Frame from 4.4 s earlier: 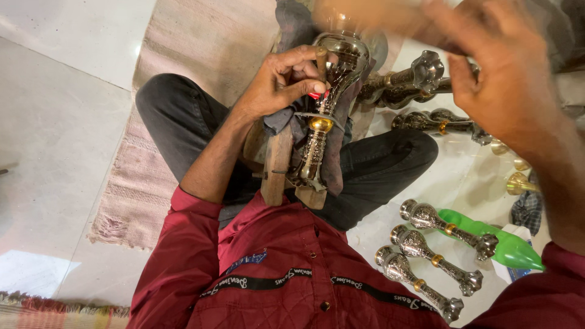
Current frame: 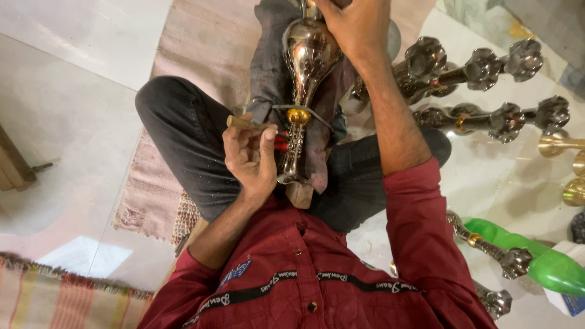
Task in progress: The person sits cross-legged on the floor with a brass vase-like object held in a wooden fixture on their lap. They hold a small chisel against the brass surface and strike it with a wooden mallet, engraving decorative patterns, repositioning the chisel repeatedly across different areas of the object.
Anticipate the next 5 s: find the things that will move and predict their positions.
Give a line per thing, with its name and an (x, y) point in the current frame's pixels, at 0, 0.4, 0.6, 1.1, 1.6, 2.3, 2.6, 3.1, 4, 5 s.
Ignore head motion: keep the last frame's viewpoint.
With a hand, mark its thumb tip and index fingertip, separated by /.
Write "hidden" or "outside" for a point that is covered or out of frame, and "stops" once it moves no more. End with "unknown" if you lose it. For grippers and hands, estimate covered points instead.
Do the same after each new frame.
wooden mallet: hidden hidden (394, 32) (401, 69) (397, 83) (406, 82) (403, 87) (414, 73) (393, 88) (391, 83)
small chisel: (256, 127) (260, 122) (272, 81) (323, 88) (327, 88) (328, 86) (326, 85) (337, 82) (335, 84) (339, 82)
left hand: (269, 130)/(247, 115) (277, 123)/(262, 110) (284, 98)/(276, 75) (319, 102)/(335, 72) (323, 102)/(341, 69) (321, 99)/(340, 73) (320, 98)/(337, 72) (327, 100)/(349, 65) (324, 101)/(346, 70) (329, 95)/(348, 67)

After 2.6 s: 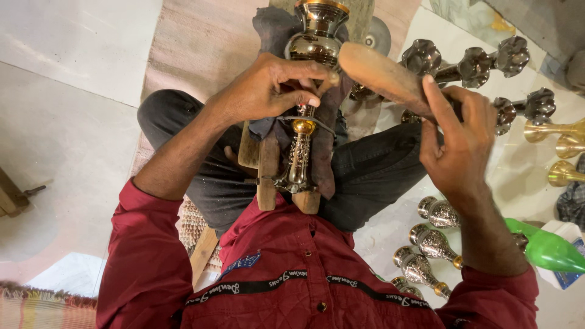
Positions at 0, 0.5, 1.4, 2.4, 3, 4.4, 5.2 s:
wooden mallet: (398, 86) (407, 71) (387, 87) (384, 82) (379, 87) (402, 75) (413, 85)
small chisel: (323, 89) (333, 85) (331, 87) (336, 84) stops
left hand: (317, 102)/(334, 76) (325, 103)/(344, 67) (322, 104)/(342, 73) (326, 98)/(344, 69) (326, 98)/(345, 69) (324, 96)/(332, 70) (328, 96)/(344, 66)
right hand: (427, 120)/(428, 82) (406, 110)/(424, 69) (406, 117)/(418, 82) (390, 111)/(412, 75) (383, 119)/(395, 84) (399, 109)/(412, 76) (403, 110)/(420, 77)

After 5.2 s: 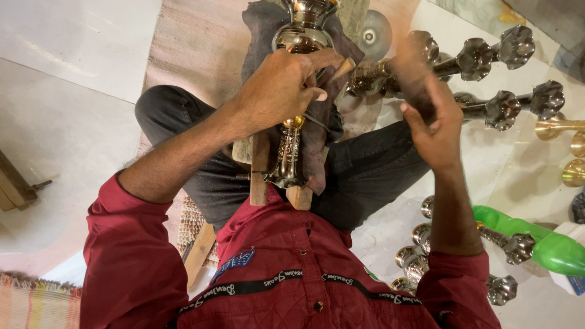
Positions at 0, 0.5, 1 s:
wooden mallet: (415, 80) (392, 77) (395, 77)

